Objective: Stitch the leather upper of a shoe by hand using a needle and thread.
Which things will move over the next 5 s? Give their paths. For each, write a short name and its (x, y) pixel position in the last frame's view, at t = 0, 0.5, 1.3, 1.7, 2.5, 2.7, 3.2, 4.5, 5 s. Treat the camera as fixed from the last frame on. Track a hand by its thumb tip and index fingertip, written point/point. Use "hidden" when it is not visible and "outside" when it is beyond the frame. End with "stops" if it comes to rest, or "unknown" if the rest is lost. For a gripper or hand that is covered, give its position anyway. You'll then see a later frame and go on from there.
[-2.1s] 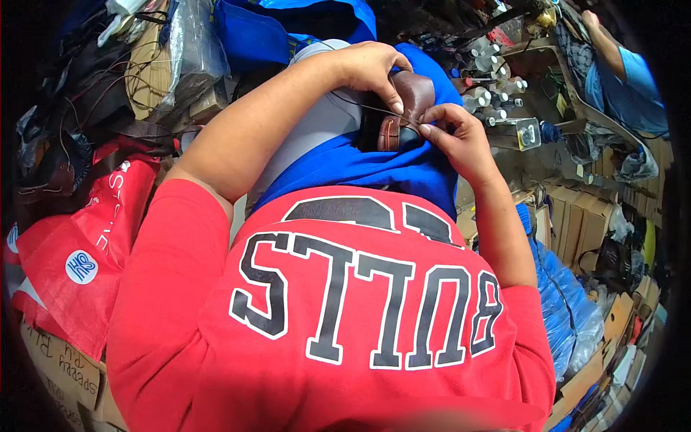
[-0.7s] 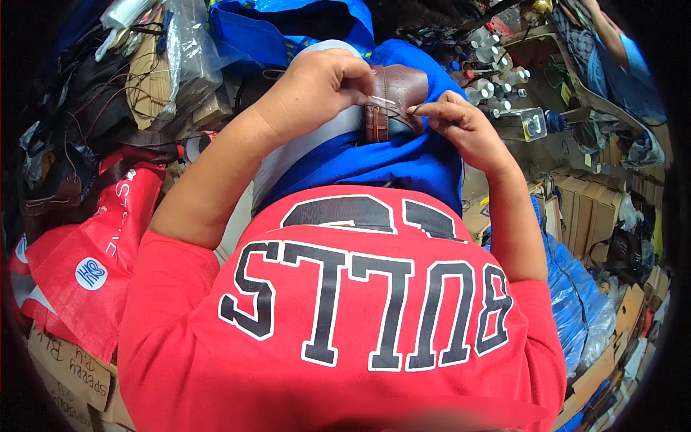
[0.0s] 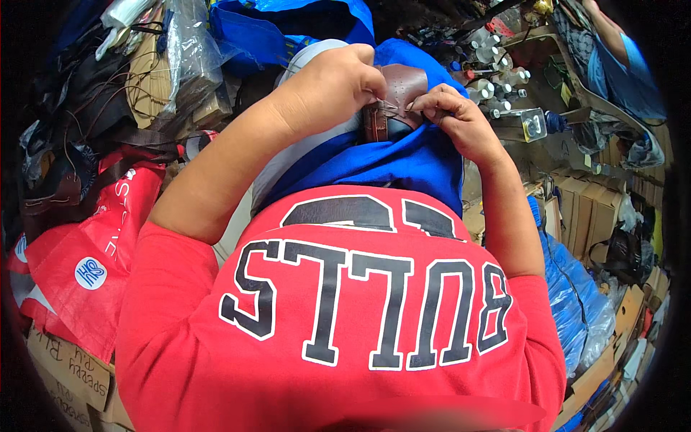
brown leather shoe: (395, 102) (389, 101) (387, 96) (384, 95) (387, 101) (387, 98) (381, 99) (372, 93) (383, 92)
needle with dark thread: (404, 110) (395, 109) (390, 103) (390, 105) (394, 114) (397, 112) (388, 113) (363, 103) (379, 92)
needle with dark thread: (384, 103) (384, 104) (380, 96) (376, 97) (380, 105) (379, 98) (373, 100) (368, 110) (401, 102)
left hand: (370, 99)/(379, 94) (353, 105)/(376, 99) (358, 91)/(378, 88) (342, 88)/(368, 88) (360, 102)/(374, 98) (351, 90)/(366, 87) (353, 97)/(367, 93) (358, 99)/(363, 91) (367, 93)/(360, 85)
right hand: (425, 113)/(412, 109) (421, 122)/(404, 110) (410, 111)/(400, 101) (409, 115)/(399, 105) (407, 126)/(402, 114) (411, 126)/(407, 110) (396, 127)/(395, 109) (371, 111)/(374, 104) (412, 113)/(415, 111)

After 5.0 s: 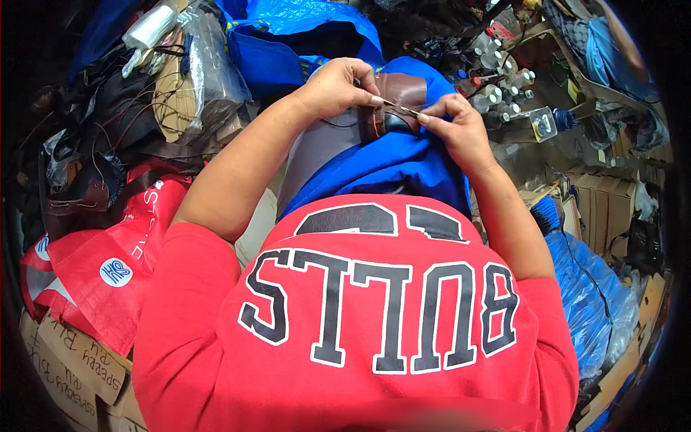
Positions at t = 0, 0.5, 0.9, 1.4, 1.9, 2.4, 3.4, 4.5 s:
brown leather shoe: (393, 104) (399, 94) (396, 97) (385, 108) (393, 109) (406, 104) (408, 111) (409, 116)
needle with dark thread: (389, 104) hidden hidden hidden hidden hidden hidden (397, 78)
needle with dark thread: (410, 111) hidden hidden hidden hidden hidden hidden (426, 123)
left hand: (378, 105)/(371, 98) (375, 113)/(382, 107) (376, 107)/(385, 104) (331, 105)/(348, 103) outside/(287, 8) (242, 91)/(223, 97) (402, 114)/(409, 70) (396, 117)/(405, 77)
right hand: (421, 120)/(424, 119) (422, 120)/(411, 114) (422, 118)/(412, 115) (459, 126)/(449, 124) (538, 43)/(523, 36) (528, 150)/(538, 160) (429, 109)/(438, 76) (438, 127)/(436, 120)

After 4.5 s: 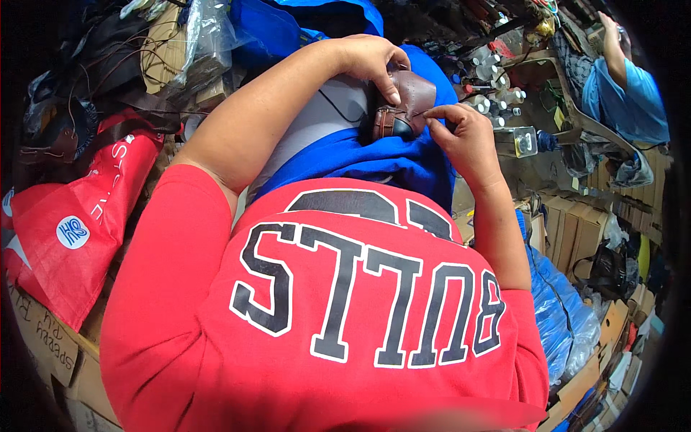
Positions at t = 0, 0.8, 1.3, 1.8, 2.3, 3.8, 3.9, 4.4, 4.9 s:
needle with dark thread: (397, 67) (398, 65) (398, 65) hidden hidden (392, 104) stops
needle with dark thread: (419, 116) (413, 112) (415, 113) (411, 111) (408, 111) stops
left hand: (389, 104)/(405, 68) (391, 104)/(410, 74) (394, 104)/(410, 74) (393, 104)/(407, 73) (392, 104)/(408, 72) (376, 94)/(384, 91) (377, 93)/(384, 90) (377, 103)/(386, 100) (367, 99)/(381, 97)
right hand: (431, 122)/(430, 115) (423, 121)/(418, 112) (424, 126)/(422, 115) (425, 123)/(419, 114) (417, 119)/(417, 111) (423, 121)/(415, 111) (423, 119)/(414, 111) (420, 124)/(411, 114) (418, 126)/(410, 113)

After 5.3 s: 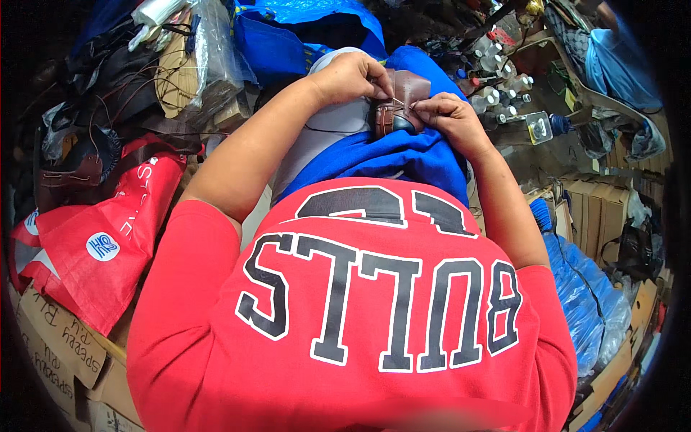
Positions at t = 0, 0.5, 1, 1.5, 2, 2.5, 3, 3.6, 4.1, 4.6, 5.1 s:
needle with dark thread: (397, 102) (407, 119) (424, 110) (461, 94) (498, 79) (462, 92) (425, 106) (421, 104) (416, 107) (416, 106) (411, 107)
needle with dark thread: (409, 108) (396, 110) (395, 102) (360, 72) (311, 38) hidden hidden hidden (393, 65) (401, 68) (399, 82)
left hand: (380, 99)/(387, 94) (386, 111)/(390, 101) (386, 106)/(380, 99) (372, 108)/(378, 110) (297, 16)/(303, 25) (231, 36)/(233, 37) (385, 92)/(383, 68) (385, 94)/(384, 70) (391, 97)/(395, 64) (391, 99)/(400, 67) (383, 83)/(397, 64)
right hand: (420, 117)/(415, 106) (412, 123)/(412, 112) (431, 119)/(433, 115) (430, 120)/(424, 118) (522, 77)/(511, 78) (533, 129)/(528, 123) (439, 116)/(437, 107) (436, 110)/(433, 103) (432, 111)/(428, 107) (428, 115)/(422, 106) (424, 120)/(418, 109)

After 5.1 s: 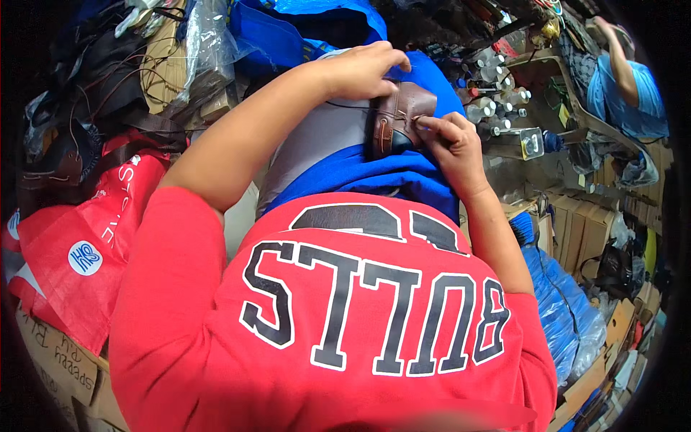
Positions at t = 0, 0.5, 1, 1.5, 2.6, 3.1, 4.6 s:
needle with dark thread: (412, 120) (411, 119) (411, 119) (408, 117) (397, 111) (393, 110) hidden
needle with dark thread: (403, 92) (398, 111) (402, 114) (396, 111) (404, 117) (418, 118) hidden
left hand: (386, 91)/(403, 72) (378, 102)/(386, 99) (386, 107)/(391, 109) (366, 105)/(387, 104) (390, 107)/(390, 101) (381, 107)/(379, 100) (255, 93)/(240, 93)
right hand: (424, 134)/(420, 123) (434, 129)/(420, 116) (429, 129)/(419, 120) (426, 130)/(416, 117) (406, 117)/(407, 114) (426, 126)/(427, 120) (494, 163)/(504, 171)

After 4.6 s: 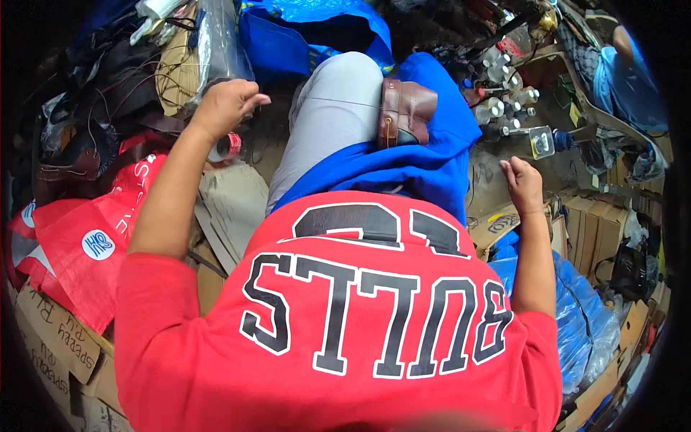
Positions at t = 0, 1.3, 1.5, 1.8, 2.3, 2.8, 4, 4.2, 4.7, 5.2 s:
brown leather shoe: (405, 112) (416, 120) (415, 120) (416, 121) (413, 121) (413, 120) (409, 119) stops
needle with dark thread: hidden (433, 137) (434, 126) (430, 128) (424, 128) (421, 127) (418, 123) stops
left hand: (262, 98)/(249, 98) (405, 119)/(417, 88) (404, 119)/(416, 88) (405, 121)/(416, 88) (404, 121)/(416, 89) (405, 120)/(415, 88) (385, 114)/(394, 111) (390, 118)/(402, 117) (374, 115)/(395, 116) (386, 112)/(405, 111)
right hand: (501, 161)/(512, 169) (450, 147)/(449, 139) (448, 138)/(448, 132) (444, 140)/(443, 133) (437, 139)/(432, 129) (427, 135)/(427, 126) (447, 138)/(424, 122) (442, 138)/(423, 123) (437, 138)/(420, 123) (427, 132)/(418, 119)

